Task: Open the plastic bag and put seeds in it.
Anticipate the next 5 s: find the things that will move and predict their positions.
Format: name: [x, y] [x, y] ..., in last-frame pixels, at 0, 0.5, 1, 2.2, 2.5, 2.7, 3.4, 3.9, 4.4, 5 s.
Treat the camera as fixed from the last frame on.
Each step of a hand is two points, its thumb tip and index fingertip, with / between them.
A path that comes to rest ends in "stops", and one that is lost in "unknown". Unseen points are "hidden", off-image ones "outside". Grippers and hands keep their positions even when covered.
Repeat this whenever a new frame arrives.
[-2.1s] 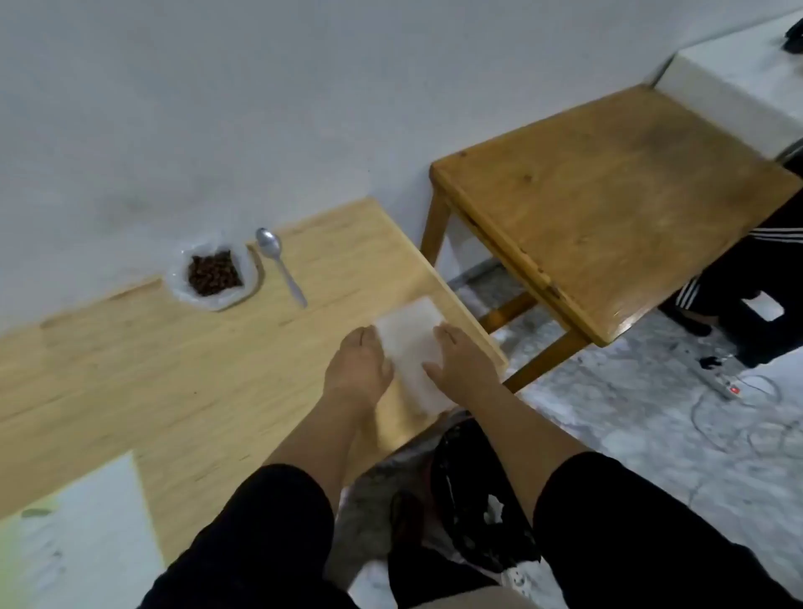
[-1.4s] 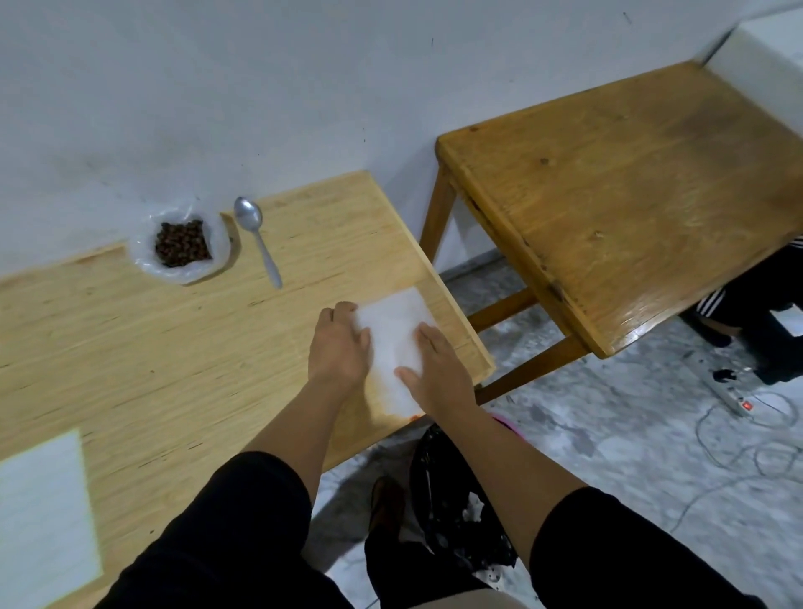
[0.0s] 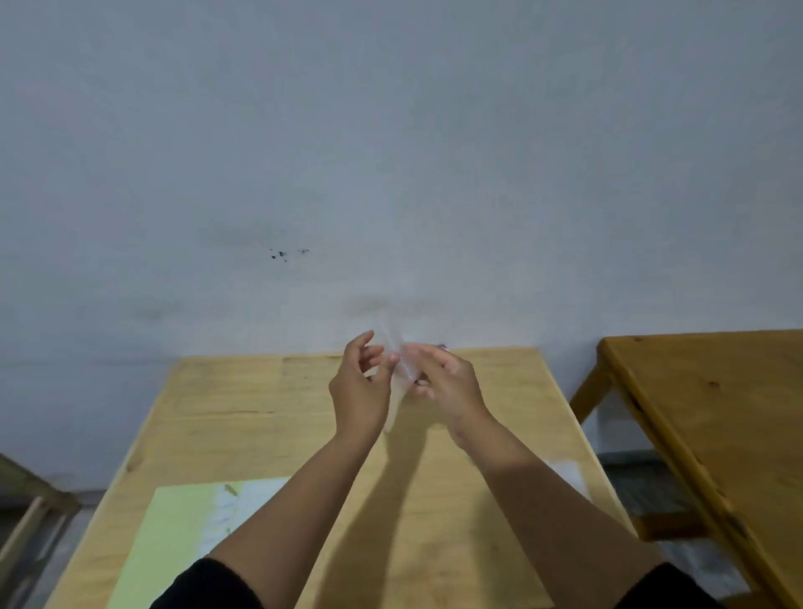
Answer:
translucent zip pouch: [398, 370] [329, 361] [355, 352] [359, 365] [352, 378] [332, 395] [351, 406] [358, 395] [354, 391] [365, 389]
metal spoon: [445, 371] [445, 371] [445, 371] [445, 371] [445, 371] [445, 371] [445, 369] [432, 363] [422, 377] [424, 363]
left hand: [393, 356]/[376, 333] [324, 338]/[332, 331] [348, 333]/[353, 322] [378, 393]/[359, 310] [359, 398]/[352, 343] [343, 410]/[326, 355] [368, 408]/[339, 360] [379, 397]/[352, 355] [378, 392]/[350, 351] [388, 389]/[357, 348]
right hand: [408, 350]/[400, 350] [332, 350]/[327, 340] [369, 348]/[355, 348] [368, 359]/[355, 341] [375, 371]/[364, 362] [440, 388]/[436, 382] [460, 392]/[457, 395] [457, 362]/[453, 357] [437, 375]/[428, 373] [444, 357]/[435, 356]

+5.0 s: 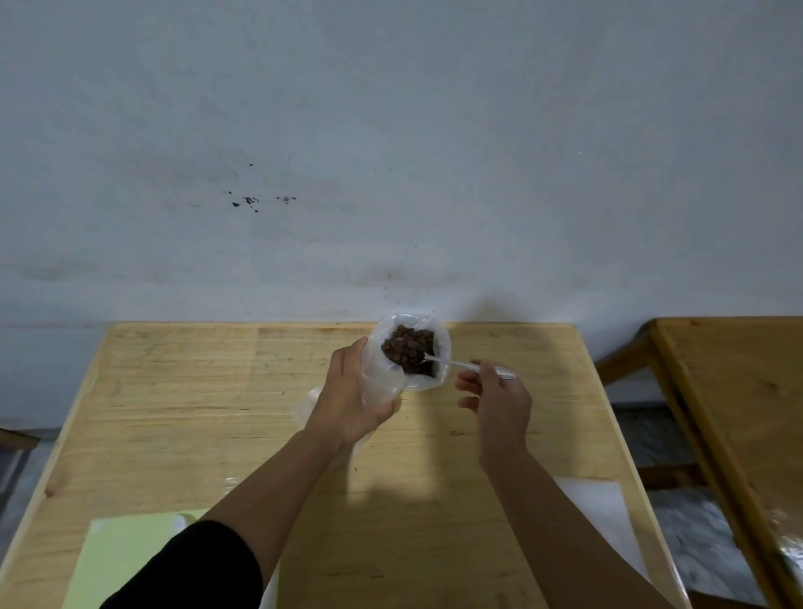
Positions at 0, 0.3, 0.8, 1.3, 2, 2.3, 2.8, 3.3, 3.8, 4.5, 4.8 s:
translucent zip pouch: [374, 392] [373, 392] [375, 393] [376, 394] [375, 387] [374, 385] [373, 381] [366, 383] [375, 397] [445, 411] [433, 435]
metal spoon: [454, 364] [460, 357] [452, 372] [435, 371] [434, 377] [446, 370] [428, 358] [474, 365] [470, 368] [473, 384] [473, 384]
left hand: [404, 395]/[363, 333] [402, 400]/[363, 335] [401, 403]/[364, 337] [404, 402]/[366, 336] [403, 397]/[366, 335] [402, 397]/[363, 333] [400, 392]/[360, 328] [396, 395]/[350, 331] [401, 414]/[352, 346] [473, 422]/[410, 343] [399, 387]/[393, 357]
right hand: [484, 363]/[473, 362] [493, 362]/[481, 356] [479, 376]/[470, 376] [475, 374]/[460, 375] [456, 381]/[445, 377] [468, 373]/[457, 371] [464, 365]/[452, 359] [487, 408]/[488, 399] [478, 397]/[477, 398] [456, 366]/[452, 370] [461, 368]/[452, 353]

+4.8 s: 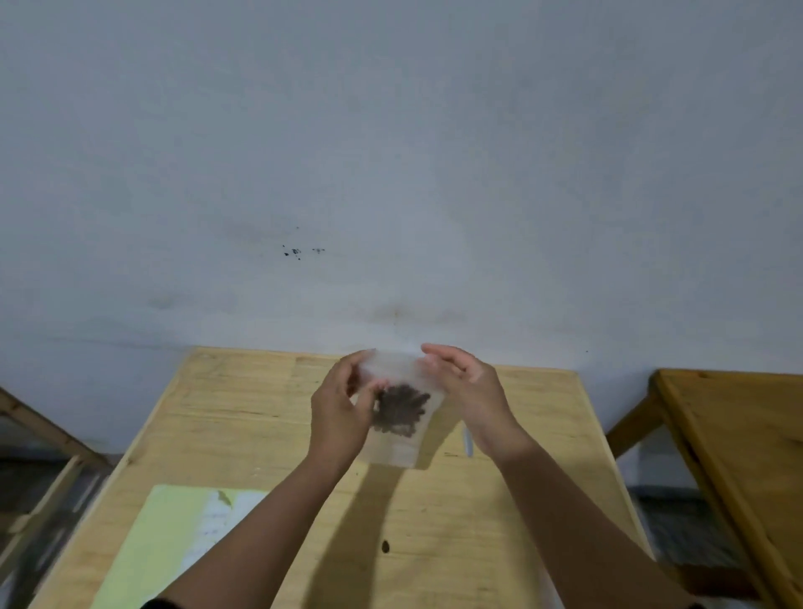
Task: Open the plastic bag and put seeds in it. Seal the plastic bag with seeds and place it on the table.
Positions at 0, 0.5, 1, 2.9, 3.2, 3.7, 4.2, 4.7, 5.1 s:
translucent zip pouch: [399, 409] [323, 480] [281, 518] [326, 554] stops
translucent zip pouch: [548, 590] [548, 590] [548, 590] [548, 590] [548, 590] [606, 599] [617, 608] [542, 533] [420, 434]
left hand: [381, 378]/[375, 351] [295, 410]/[300, 404] [276, 437]/[274, 436] [432, 530]/[442, 497] [516, 566]/[525, 526] [543, 533]/[538, 497] [556, 507]/[566, 504] [498, 435]/[500, 413] [421, 397]/[410, 365]
right hand: [420, 358]/[417, 349] [351, 405]/[344, 398] [297, 438]/[289, 434] [480, 548]/[507, 502] [564, 600]/[596, 561] outside/[590, 575] [578, 599]/[600, 555] [551, 456]/[545, 436] [429, 405]/[427, 388]

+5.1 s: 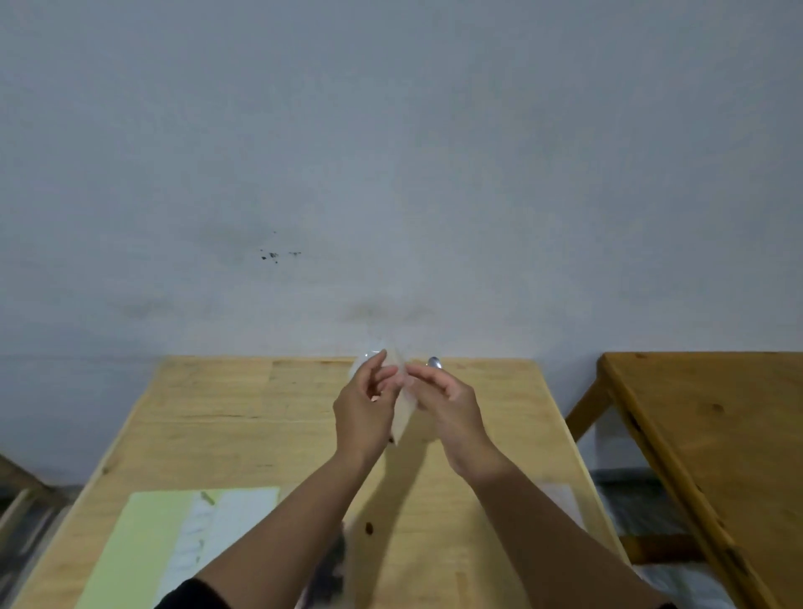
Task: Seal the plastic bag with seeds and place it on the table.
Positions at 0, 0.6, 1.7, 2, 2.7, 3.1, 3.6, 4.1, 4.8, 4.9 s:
translucent zip pouch: [399, 396] [351, 350] [375, 352] [362, 352] [338, 364] [329, 378] [339, 378] [343, 381] [340, 376] [342, 374]
metal spoon: [435, 368] [435, 368] [435, 368] [435, 368] [435, 368] [435, 368] [433, 388] [422, 374] [414, 386] [410, 384]
left hand: [397, 376]/[386, 349] [362, 341]/[362, 335] [357, 350]/[366, 342] [358, 347]/[360, 336] [361, 402]/[345, 325] [352, 409]/[325, 343] [354, 410]/[321, 350] [365, 406]/[325, 355] [368, 399]/[328, 357] [370, 398]/[330, 357]
right hand: [405, 380]/[402, 367] [362, 353]/[364, 336] [404, 351]/[394, 349] [380, 349]/[364, 344] [362, 366]/[338, 357] [427, 385]/[423, 383] [439, 403]/[438, 401] [423, 385]/[416, 383] [416, 380]/[408, 379] [413, 381]/[405, 376]

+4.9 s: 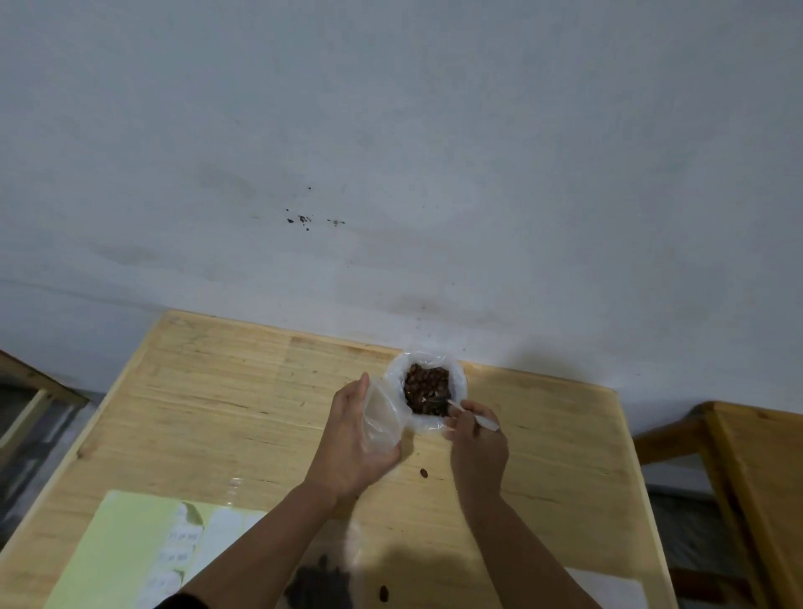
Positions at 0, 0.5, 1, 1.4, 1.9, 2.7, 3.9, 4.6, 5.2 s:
translucent zip pouch: [380, 418] [392, 412] [399, 409] [389, 414] [389, 414] [387, 418] [392, 418] [389, 434] [405, 440]
metal spoon: [459, 408] [472, 398] [461, 395] [467, 411] [468, 405] [477, 402] [460, 409] [516, 423] [504, 414]
left hand: [409, 436]/[364, 366] [420, 428]/[372, 361] [427, 428]/[377, 358] [420, 430]/[369, 363] [417, 429]/[369, 364] [416, 431]/[369, 363] [423, 431]/[373, 360] [414, 457]/[372, 382] [427, 466]/[388, 385]
right hand: [467, 413]/[456, 405] [488, 398]/[469, 395] [485, 391]/[460, 389] [484, 416]/[465, 410] [482, 406]/[466, 402] [498, 408]/[480, 398] [489, 411]/[470, 405] [525, 447]/[521, 439] [507, 443]/[508, 437]

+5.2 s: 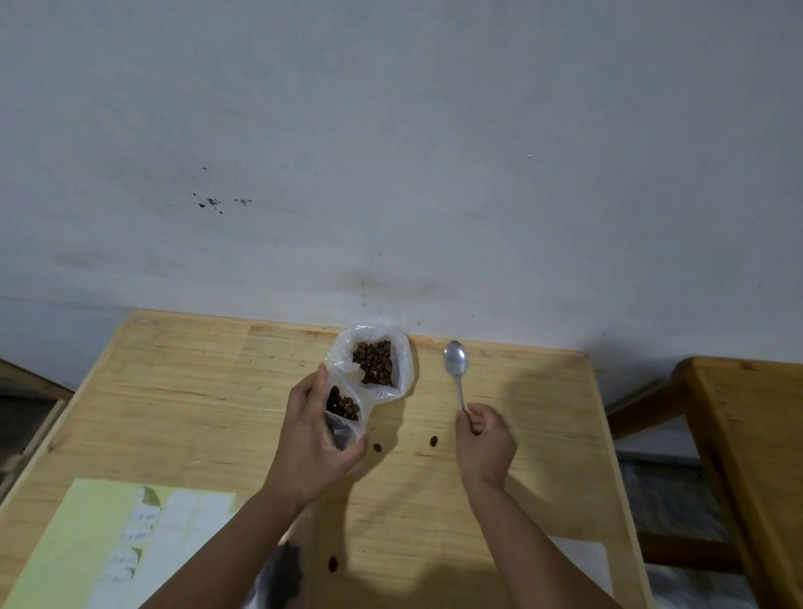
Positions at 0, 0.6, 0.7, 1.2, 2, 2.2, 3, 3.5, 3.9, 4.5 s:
translucent zip pouch: [344, 414] [276, 443] [231, 465] [61, 543] [156, 562] [194, 530] [198, 529] outside [239, 608] outside
metal spoon: [459, 384] [438, 403] stops
left hand: [368, 439]/[325, 361] [317, 495]/[276, 346] [261, 482]/[236, 345] [142, 400]/[119, 408] [214, 400]/[205, 414] [237, 398]/[227, 406] [217, 386]/[215, 381] [217, 556]/[239, 524] [221, 573]/[238, 525] [249, 532]/[258, 476]
right hand: [463, 413]/[466, 408] [311, 404]/[312, 414] [279, 409]/[277, 417] [157, 463]/[198, 396] [287, 429]/[267, 432] [317, 409]/[296, 419] [258, 453]/[243, 448] [276, 562]/[278, 550] [281, 563]/[290, 552] [294, 547]/[325, 504]

